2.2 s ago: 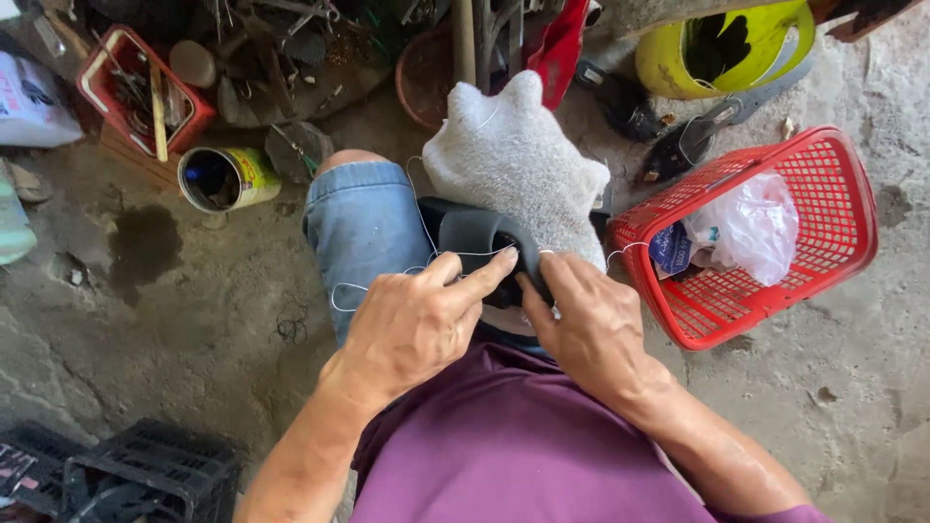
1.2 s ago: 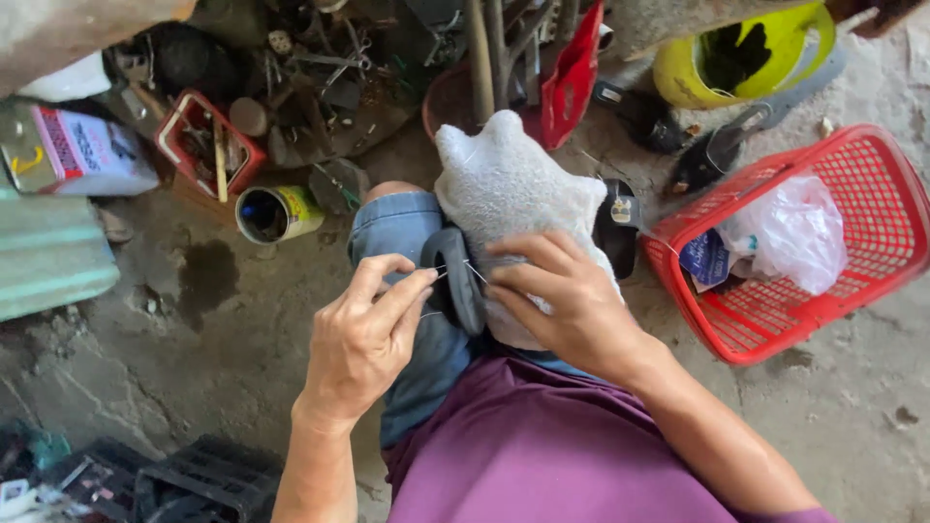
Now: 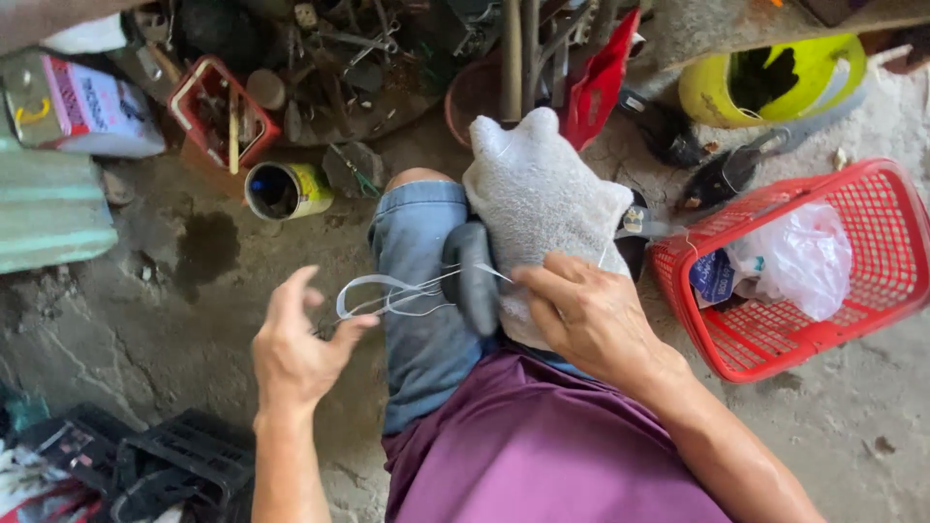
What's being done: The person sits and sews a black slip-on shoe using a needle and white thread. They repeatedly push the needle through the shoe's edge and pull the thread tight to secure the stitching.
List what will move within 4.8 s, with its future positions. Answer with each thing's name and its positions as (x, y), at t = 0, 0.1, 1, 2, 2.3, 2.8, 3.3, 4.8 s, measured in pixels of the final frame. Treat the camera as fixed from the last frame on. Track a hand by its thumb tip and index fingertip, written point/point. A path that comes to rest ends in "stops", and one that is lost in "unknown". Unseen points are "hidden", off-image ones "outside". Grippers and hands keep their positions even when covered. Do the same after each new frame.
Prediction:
black slip-on shoe: (472, 278) (472, 278) (496, 269) (510, 265) (512, 264) (515, 263) (522, 263) (522, 259)
sewing needle awl: (349, 317) (352, 323) (491, 319) (517, 286) (440, 375) (429, 359) (420, 348) (544, 320)
white thread: (414, 291) (417, 293) (465, 289) (520, 255) (522, 293) (453, 281) (504, 267) (430, 310)
left hand: (375, 315)/(315, 274) (409, 323)/(347, 264) (490, 345)/(490, 352) (491, 266)/(495, 265) (472, 370)/(452, 385) (242, 382)/(239, 391) (424, 328)/(411, 291) (541, 297)/(563, 286)
right hand: (532, 295)/(513, 288) (541, 321)/(518, 324) (522, 288)/(521, 233) (559, 281)/(559, 222) (571, 273)/(574, 221) (577, 269)/(585, 218) (569, 283)/(576, 242) (570, 306)/(580, 288)

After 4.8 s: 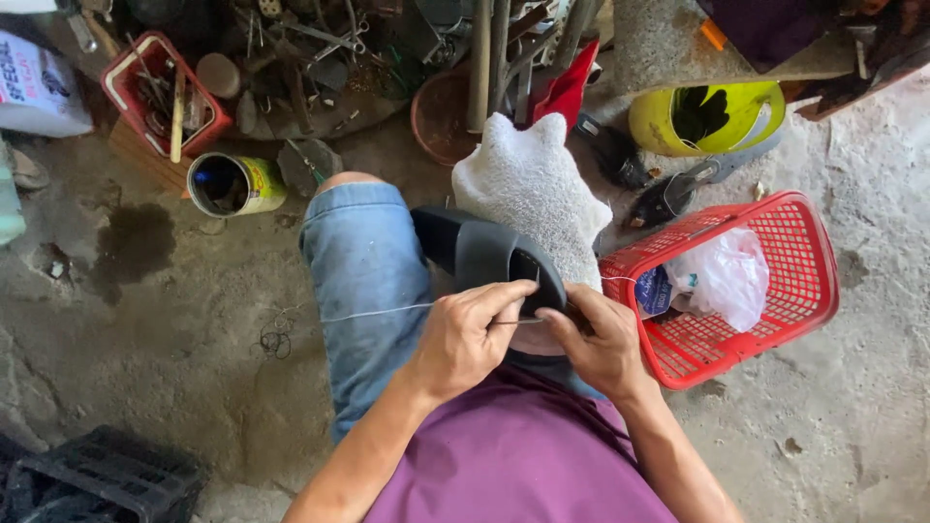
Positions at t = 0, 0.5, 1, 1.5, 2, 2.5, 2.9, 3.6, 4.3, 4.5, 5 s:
black slip-on shoe: (494, 261) (506, 263) (504, 262) (510, 260) (472, 260) (462, 273) (464, 274) (464, 277) (452, 279) stops
sewing needle awl: (517, 321) (540, 258) (552, 245) (541, 251) (493, 240) (466, 254) (461, 260) (452, 265) (371, 297) (407, 295) (396, 302)
white thread: (400, 309) (461, 268) (461, 268) (461, 268) (461, 268) (505, 255) (488, 261) (456, 260) (419, 275) (438, 272) (432, 274)
left hand: (515, 298)/(536, 288) (504, 305)/(523, 268) (519, 292)/(543, 265) (498, 292)/(529, 265) (449, 261)/(486, 243) (428, 276)/(468, 258) (457, 269)/(455, 263) (468, 276)/(439, 275) (394, 305)/(357, 325) (401, 285)/(395, 319) (394, 279)/(408, 314)
right hand: (540, 309)/(549, 292) (569, 261)/(579, 276) (570, 263)/(565, 264) (550, 269)/(560, 264) (499, 280)/(506, 256) (564, 267)/(563, 264) (506, 280)/(502, 268) (502, 277)/(471, 243) (537, 297)/(509, 284) (602, 316)/(580, 330) (581, 334)/(556, 324)

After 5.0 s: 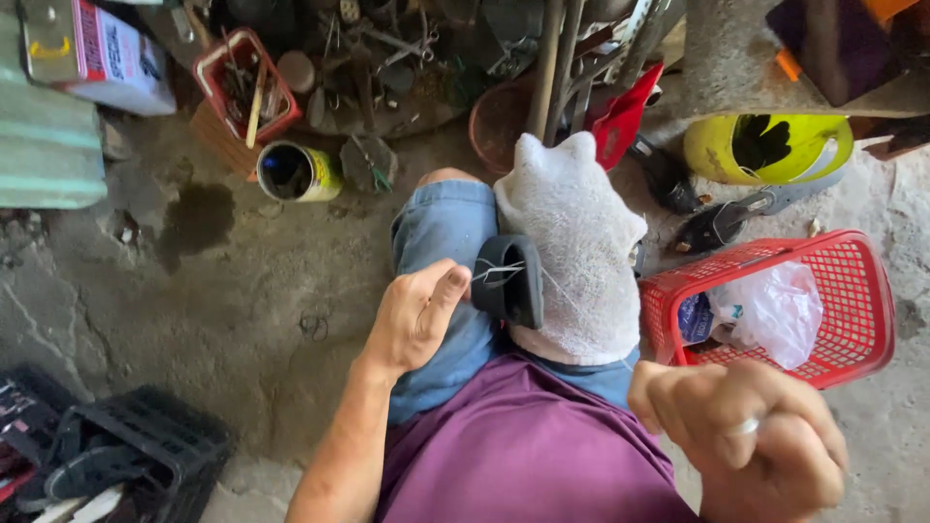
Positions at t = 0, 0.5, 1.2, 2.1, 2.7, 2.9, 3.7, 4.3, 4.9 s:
black slip-on shoe: (509, 280) (528, 274) (527, 282) (540, 276) (535, 275) (536, 274) (540, 276) (555, 267) (544, 264)
sewing needle awl: (458, 296) (447, 302) (541, 346) (507, 331) (488, 323) (535, 339) (560, 352) (530, 269) (582, 261)
white thread: (497, 272) (524, 260) (531, 295) (472, 281) (521, 272) (538, 279) (444, 307) (546, 261) (557, 252)
left hand: (459, 273)/(463, 310) (491, 294)/(489, 299) (551, 323)/(525, 347) (349, 344)/(343, 346) (485, 299)/(474, 262) (530, 306)/(533, 296) (550, 315)/(581, 285) (507, 295)/(523, 265) (548, 298)/(575, 273)
right hand: (645, 339)/(620, 328) (568, 292)/(562, 270) (573, 292)/(559, 284) (587, 290)/(595, 304) (581, 294)/(579, 293) (582, 294)/(593, 290) (578, 320)/(594, 268) (602, 282)/(605, 271) (607, 277)/(602, 278)

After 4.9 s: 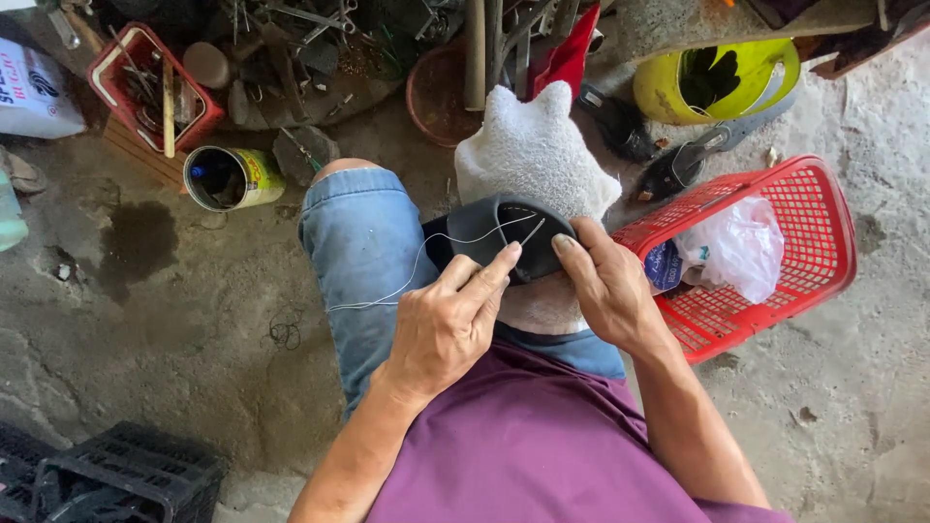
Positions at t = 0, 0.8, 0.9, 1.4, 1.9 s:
black slip-on shoe: (497, 240) (499, 242) (500, 239) (470, 259) (476, 263)
sewing needle awl: (529, 235) (523, 235) (529, 223) (468, 254) (471, 256)
white thread: (450, 240) (450, 240) (450, 240) (511, 249) (505, 264)
left hand: (499, 280)/(523, 250) (483, 264)/(528, 230) (489, 256)/(535, 225) (445, 270)/(464, 258) (476, 268)/(462, 270)
right hand: (562, 246)/(558, 247) (536, 260)/(550, 263) (536, 260)/(551, 263) (560, 240)/(562, 254) (517, 285)/(516, 277)

